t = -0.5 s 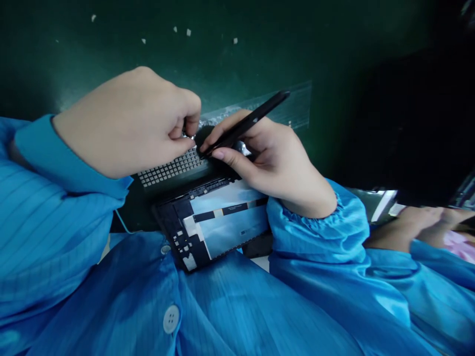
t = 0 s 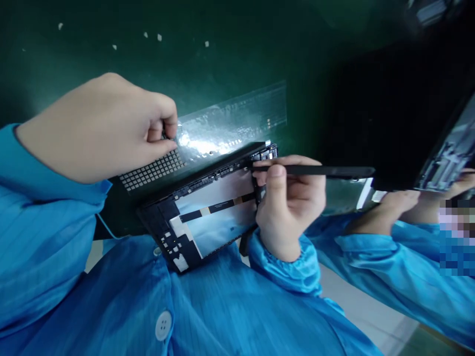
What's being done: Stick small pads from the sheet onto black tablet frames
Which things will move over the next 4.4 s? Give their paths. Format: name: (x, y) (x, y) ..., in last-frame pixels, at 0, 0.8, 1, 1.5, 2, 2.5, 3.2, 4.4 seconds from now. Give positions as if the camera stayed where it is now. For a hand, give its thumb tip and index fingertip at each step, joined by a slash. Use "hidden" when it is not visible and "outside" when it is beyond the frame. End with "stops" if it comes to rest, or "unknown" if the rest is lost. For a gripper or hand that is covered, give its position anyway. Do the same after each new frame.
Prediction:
black tweezers: (313, 170) (222, 130) (223, 131) (349, 201) (312, 235) (326, 256) hidden hidden
black tablet frame: (212, 209) (212, 209) (212, 209) (226, 212) (229, 203) (229, 202) outside hidden
left hand: (182, 140)/(161, 139) (166, 146)/(160, 137) (166, 143)/(157, 139) (210, 193)/(176, 163) (201, 232)/(187, 179) (200, 230)/(184, 183) (175, 41)/(153, 15) (113, 8)/outside
right hand: (278, 163)/(281, 158) (194, 156)/(189, 149) (195, 159)/(189, 153) (314, 200)/(305, 194) (282, 223)/(289, 222) (297, 236)/(296, 236) unknown

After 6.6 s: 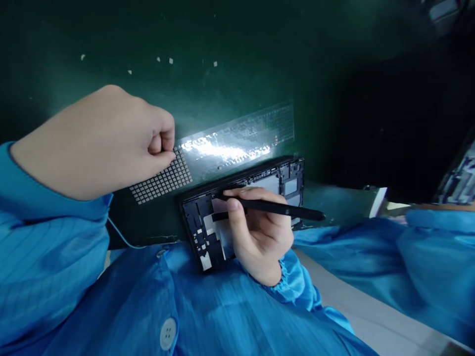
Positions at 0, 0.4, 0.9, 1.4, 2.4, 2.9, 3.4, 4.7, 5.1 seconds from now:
black tweezers: (273, 208) (213, 112) (230, 109) (289, 208) (225, 112) (339, 187) (240, 108) (335, 147) (224, 126)
left hand: (169, 148)/(158, 156) (168, 153)/(164, 158) (162, 158)/(162, 157) (171, 147)/(155, 154) (171, 147)/(156, 153) unknown
right hand: (231, 206)/(242, 197) (177, 156)/(188, 138) (192, 156)/(201, 147) (240, 201)/(254, 193) (196, 153)/(199, 145) (287, 178)/(297, 175) (195, 160)/(201, 147) (256, 166)/(262, 155) (191, 159)/(185, 153)

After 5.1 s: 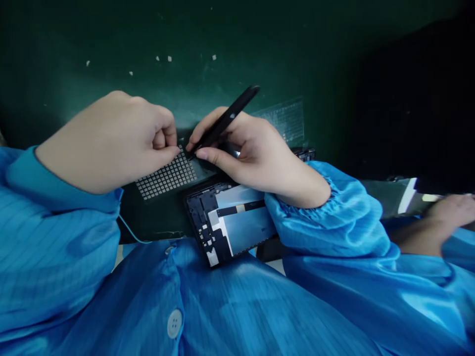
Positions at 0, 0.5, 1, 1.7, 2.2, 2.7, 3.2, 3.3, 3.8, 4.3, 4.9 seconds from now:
black tweezers: (224, 120) (391, 166) (357, 240) outside hidden hidden hidden hidden hidden hidden hidden
black tablet frame: (241, 211) (241, 211) (256, 203) (256, 212) hidden hidden hidden hidden hidden hidden hidden
right hand: (194, 154)/(187, 149) (334, 172)/(332, 169) (321, 228)/(328, 226) (261, 270)/(271, 260) unknown

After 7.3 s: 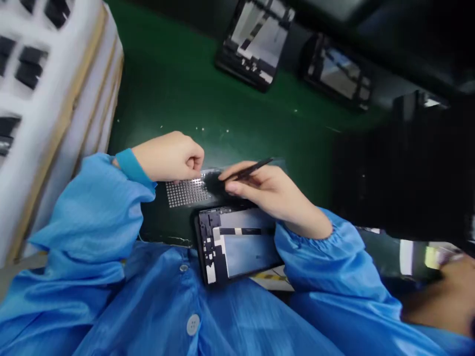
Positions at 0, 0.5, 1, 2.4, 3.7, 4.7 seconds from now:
black tweezers: (247, 171) (229, 165) (276, 195) (256, 171) (236, 172) (314, 201)
right hand: (226, 184)/(220, 182) (211, 183)/(209, 179) (243, 200)/(248, 191) (231, 185)/(234, 182) (209, 188)/(211, 183) (263, 198)/(265, 190)

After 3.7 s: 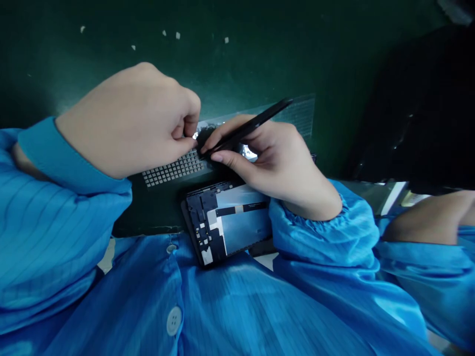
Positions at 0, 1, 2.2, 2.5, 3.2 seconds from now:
black tweezers: (247, 128) (393, 171) (362, 181) (393, 181) (249, 141)
right hand: (201, 160)/(204, 150) (287, 168)/(294, 155) (312, 169)/(318, 162) (300, 168)/(309, 155) (210, 165)/(207, 161)

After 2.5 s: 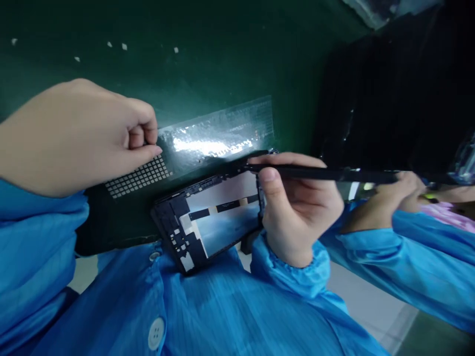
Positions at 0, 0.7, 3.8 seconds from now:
black tweezers: (319, 173) (201, 146) hidden
left hand: (152, 147)/(137, 144) (148, 144)/(138, 147) (52, 8)/(79, 25)
right hand: (252, 167)/(256, 156) (169, 172)/(167, 168) unknown

